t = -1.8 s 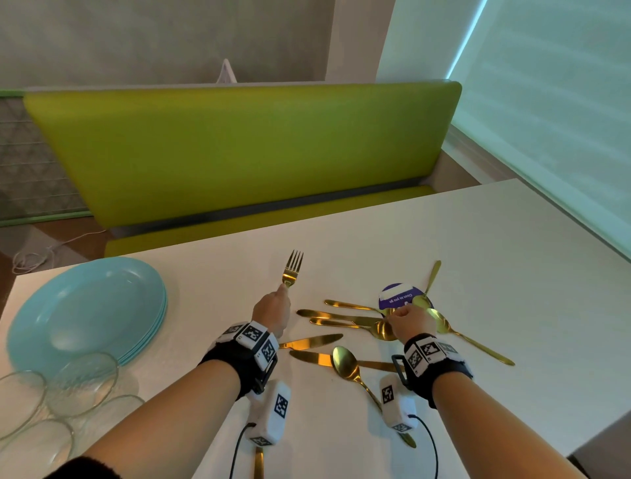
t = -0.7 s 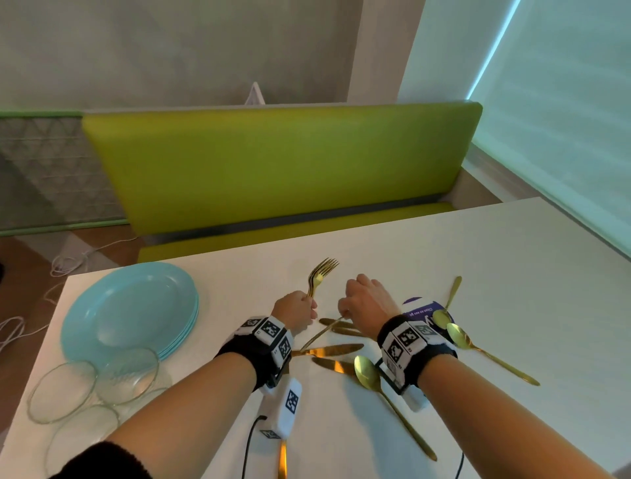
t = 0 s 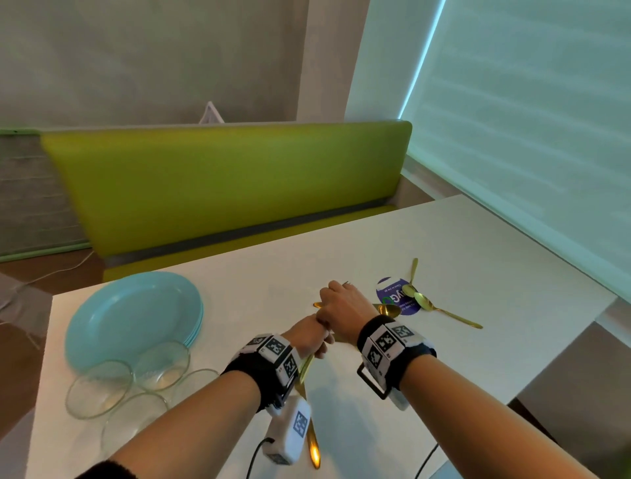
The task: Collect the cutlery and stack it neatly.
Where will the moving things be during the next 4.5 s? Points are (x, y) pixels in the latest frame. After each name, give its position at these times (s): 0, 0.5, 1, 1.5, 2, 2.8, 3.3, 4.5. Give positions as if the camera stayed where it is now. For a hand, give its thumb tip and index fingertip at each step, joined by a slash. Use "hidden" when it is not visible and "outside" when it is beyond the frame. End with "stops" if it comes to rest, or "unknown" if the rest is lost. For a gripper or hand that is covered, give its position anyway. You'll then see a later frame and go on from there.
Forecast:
bunch of gold cutlery: (309, 356) (320, 308) (336, 311) (323, 311) (325, 314) (303, 310) (303, 306) (357, 301)
gold spoon: (380, 355) (380, 355) (377, 353) (364, 317) (329, 311) hidden hidden hidden
gold spoon: (383, 310) (383, 310) (383, 310) (383, 310) (383, 310) (357, 304) (357, 304) (383, 273)
left hand: (322, 331)/(333, 334) (316, 316)/(327, 315) (336, 308)/(346, 317) (327, 305)/(334, 312) (329, 302)/(336, 308) (305, 304)/(311, 307) (308, 300)/(311, 302) (366, 312)/(366, 304)
right hand: (321, 323)/(319, 317) (374, 314)/(370, 308) (379, 357)/(383, 355) (360, 321)/(367, 326) (331, 312)/(335, 316) (368, 306)/(363, 310) (362, 307)/(361, 305) (365, 305)/(360, 302)

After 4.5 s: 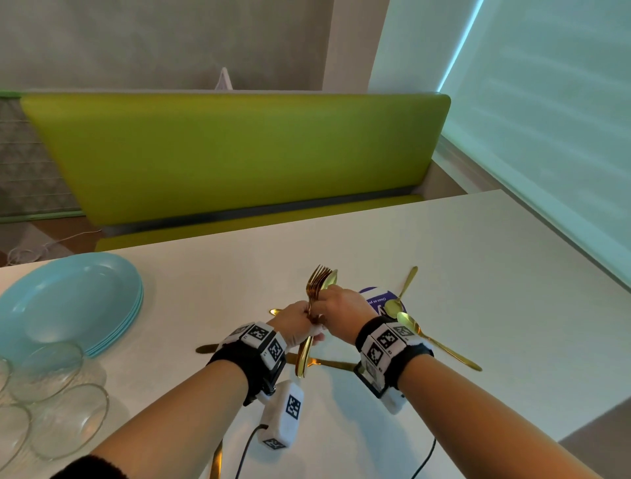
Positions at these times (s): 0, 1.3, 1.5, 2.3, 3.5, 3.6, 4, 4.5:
bunch of gold cutlery: (311, 318) (327, 313) (321, 311) (303, 302) (294, 297) (294, 298) (297, 296) (290, 328)
gold spoon: (436, 343) (369, 308) (346, 304) hidden hidden hidden hidden hidden
gold spoon: (403, 290) (403, 290) (403, 290) (407, 280) (384, 300) (381, 294) (340, 277) (303, 319)
left hand: (320, 333)/(322, 323) (335, 308)/(336, 308) (330, 306)/(332, 305) (309, 313)/(313, 303) (304, 297)/(307, 294) (305, 300)/(306, 295) (306, 296)/(309, 292) (301, 331)/(305, 321)
right hand: (318, 324)/(313, 319) (365, 308)/(370, 312) (342, 300)/(344, 303) (376, 286)/(379, 287) (391, 289)/(391, 287) (385, 287)/(386, 286) (338, 273)/(341, 274) (298, 318)/(301, 322)

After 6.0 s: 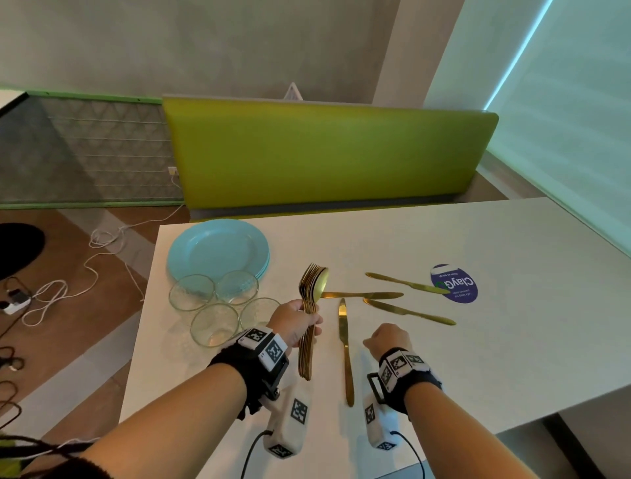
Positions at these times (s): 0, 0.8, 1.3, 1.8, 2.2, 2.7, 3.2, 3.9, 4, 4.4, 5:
bunch of gold cutlery: (310, 318) (320, 304) (326, 304) (336, 309) (341, 311) (335, 308) (337, 304) (333, 300) (331, 300) (326, 296) (306, 288)
gold knife: (346, 351) (343, 340) (350, 301) (349, 297) (353, 290) hidden hidden hidden hidden hidden hidden
gold knife: (409, 312) (409, 312) (409, 312) (409, 312) (409, 312) (406, 312) (403, 322) (345, 289) (341, 289) (333, 283) hidden
left hand: (317, 315)/(319, 310) (329, 301)/(332, 301) (333, 296)/(338, 299) (352, 309)/(348, 311) (355, 317)/(352, 317) (349, 311)/(342, 309) (348, 307)/(346, 304) (341, 300)/(345, 300) (338, 300)/(342, 300) (334, 302)/(337, 299) (318, 285)/(314, 286)
right hand: (366, 337)/(376, 338) (342, 351)/(354, 346) (349, 298)/(352, 306) (348, 296)/(346, 300) (348, 305)/(349, 309) (423, 311)/(417, 306) (418, 314)/(414, 316) (342, 291)/(344, 297) (338, 291)/(340, 295) (335, 290)/(335, 293) (355, 290)/(349, 291)

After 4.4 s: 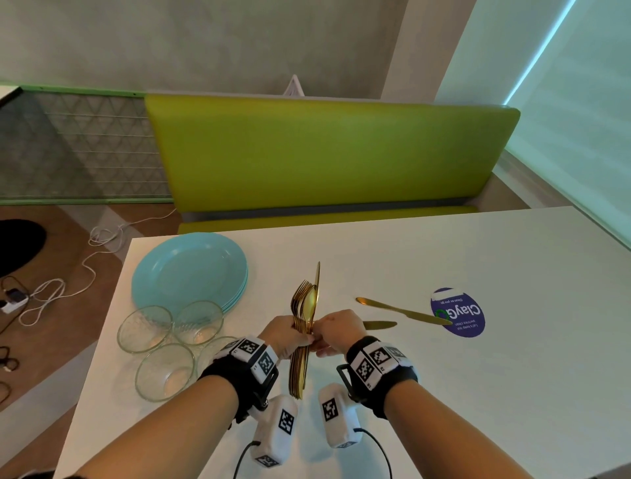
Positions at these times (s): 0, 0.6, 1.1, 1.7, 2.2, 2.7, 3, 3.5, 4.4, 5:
bunch of gold cutlery: (302, 334) (281, 320) (288, 318) (320, 317) (330, 319) (335, 313) (332, 306) (322, 297) (335, 309) (274, 465)
gold knife: (375, 325) (336, 315) (336, 322) (366, 275) (369, 272) (381, 271) hidden hidden hidden hidden
gold knife: (404, 311) (404, 311) (404, 311) (404, 311) (404, 311) (404, 311) (404, 311) (397, 307) (371, 317) hidden
left hand: (312, 340)/(314, 338) (294, 318)/(291, 318) (300, 314)/(295, 313) (332, 321)/(335, 318) (332, 332)/(347, 321) (346, 324)/(352, 316) (345, 317)/(344, 311) (335, 305)/(330, 300) (348, 318)/(345, 311) outside
right hand: (312, 327)/(311, 332) (340, 321)/(335, 320) (345, 327)/(341, 326) (338, 306)/(326, 313) (345, 308)/(338, 316) (344, 308)/(339, 312) (354, 297)/(352, 293) (395, 307)/(395, 309) (383, 350)/(376, 341) outside

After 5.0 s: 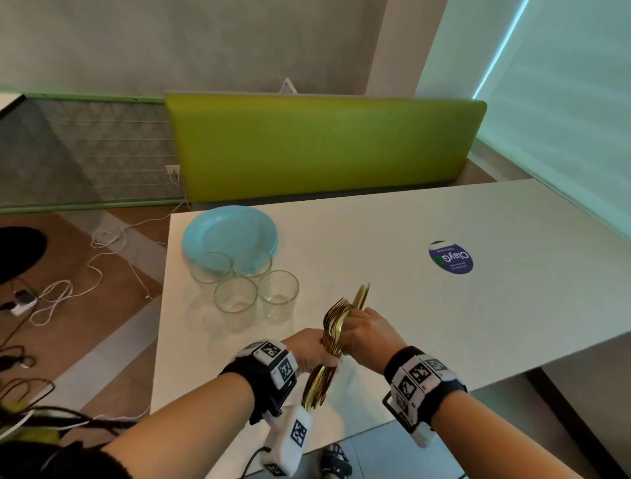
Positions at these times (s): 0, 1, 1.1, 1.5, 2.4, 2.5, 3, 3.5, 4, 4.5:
bunch of gold cutlery: (330, 351) (263, 372) (262, 370) (254, 373) (247, 377) (247, 376) (246, 368) stops
left hand: (337, 365)/(343, 358) (243, 394)/(245, 375) (239, 389)/(243, 372) (236, 389)/(244, 373) (234, 375)/(235, 374) (235, 370)/(233, 372) (234, 359)/(238, 354) (243, 370)/(246, 350) (231, 364)/(247, 343) (232, 363)/(247, 343)
right hand: (350, 375)/(349, 366) (289, 453)/(287, 425) (281, 448)/(284, 422) (268, 442)/(267, 423) (250, 383)/(252, 385) (250, 382)/(252, 384) (251, 381)/(253, 382) (246, 380)/(250, 379) stops

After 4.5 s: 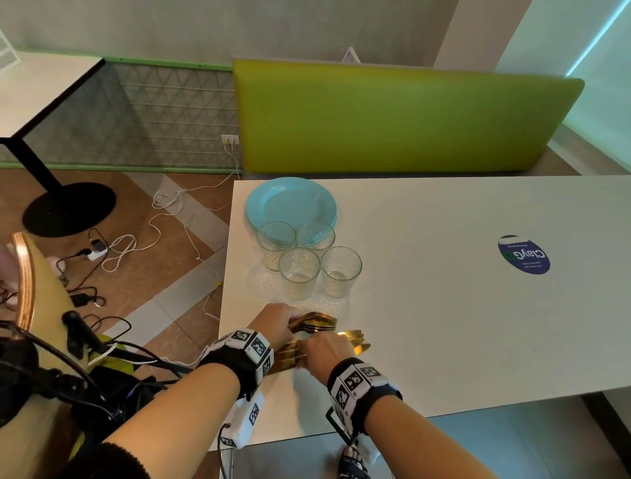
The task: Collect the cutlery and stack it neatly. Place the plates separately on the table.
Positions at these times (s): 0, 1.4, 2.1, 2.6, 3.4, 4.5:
stack of blue plates: (291, 209) (291, 209) (292, 212) (298, 156) (394, 230) (426, 246)
left hand: (291, 330)/(305, 313) (264, 183)/(252, 171) (256, 219)/(248, 206) (259, 162)/(247, 139) (336, 199)/(326, 213) (387, 213)/(372, 221)
right hand: (303, 351)/(307, 346) (360, 197)/(366, 202) (324, 218)/(332, 210) (336, 169)/(345, 150) (466, 239)/(464, 239) (611, 331)/(592, 330)

